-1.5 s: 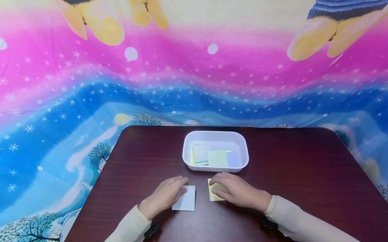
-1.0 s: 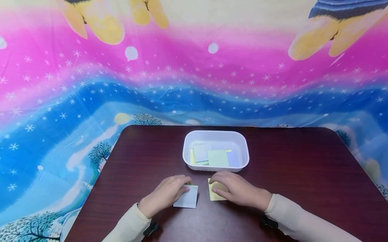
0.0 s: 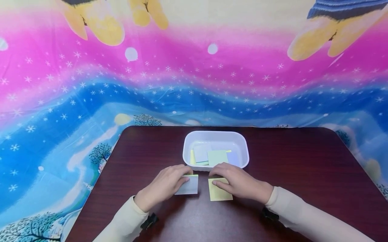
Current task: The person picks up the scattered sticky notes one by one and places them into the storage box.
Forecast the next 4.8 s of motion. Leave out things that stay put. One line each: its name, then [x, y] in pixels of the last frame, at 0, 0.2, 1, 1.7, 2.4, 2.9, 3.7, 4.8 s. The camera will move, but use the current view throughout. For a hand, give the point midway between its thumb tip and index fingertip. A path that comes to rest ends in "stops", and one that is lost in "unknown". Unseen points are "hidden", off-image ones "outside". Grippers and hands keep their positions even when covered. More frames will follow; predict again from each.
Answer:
pale blue sticky note pad: [187, 185] [187, 181] [187, 171] [189, 163] [193, 154] [197, 150] [200, 152] [203, 153]
left hand: [193, 178] [193, 175] [192, 164] [192, 156] [196, 147] [201, 143] [206, 146] [208, 146]
right hand: [213, 180] [214, 178] [214, 173] [215, 169] [217, 164] [219, 160] stops

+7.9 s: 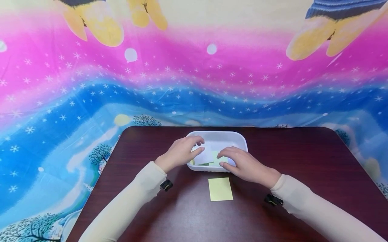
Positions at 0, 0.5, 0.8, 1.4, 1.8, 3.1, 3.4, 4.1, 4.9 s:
left hand: [206, 147] [205, 151] [205, 154] [204, 160] [205, 165] [206, 179] [206, 183] [207, 187] [209, 189]
right hand: [221, 163] [222, 167] [222, 170] [223, 174] [223, 176] [224, 187] [224, 188] [221, 188] [217, 188]

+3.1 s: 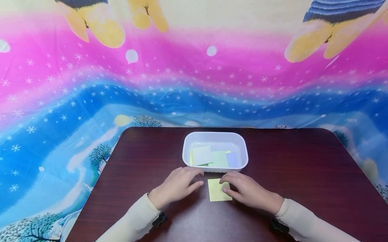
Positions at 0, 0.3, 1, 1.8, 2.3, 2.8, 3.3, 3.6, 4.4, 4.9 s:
yellow sticky note pad: [220, 190] [220, 190] [220, 190] [220, 190] [220, 190] [221, 192] [222, 195] [222, 195] [229, 194] [232, 192]
left hand: [205, 179] [206, 183] [207, 187] [208, 189] [208, 190] [208, 192] [208, 193] [208, 191] [210, 192] [213, 191]
right hand: [224, 187] [224, 188] [221, 188] [217, 188] [217, 189] [218, 192] [219, 195] [219, 195] [227, 187] [230, 185]

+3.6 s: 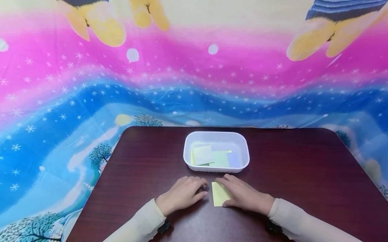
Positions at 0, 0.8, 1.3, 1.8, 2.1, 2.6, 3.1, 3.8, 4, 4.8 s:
yellow sticky note pad: [224, 194] [231, 193] [234, 190] [236, 188] [237, 185] [239, 181] [240, 177] [240, 170] [240, 169] [238, 159]
left hand: [209, 190] [212, 191] [214, 190] [217, 188] [216, 185] [216, 180] [217, 176] [217, 170] [216, 169] [216, 163]
right hand: [221, 194] [228, 186] [231, 184] [234, 181] [234, 179] [237, 175] [237, 170] [238, 165] [238, 164] [237, 154]

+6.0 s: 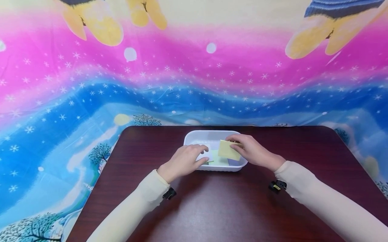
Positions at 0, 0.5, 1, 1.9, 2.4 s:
yellow sticky note pad: [230, 150] [228, 152] [227, 153] [225, 156] [224, 157]
right hand: [229, 145] [227, 145] [226, 146] [224, 151] [223, 152]

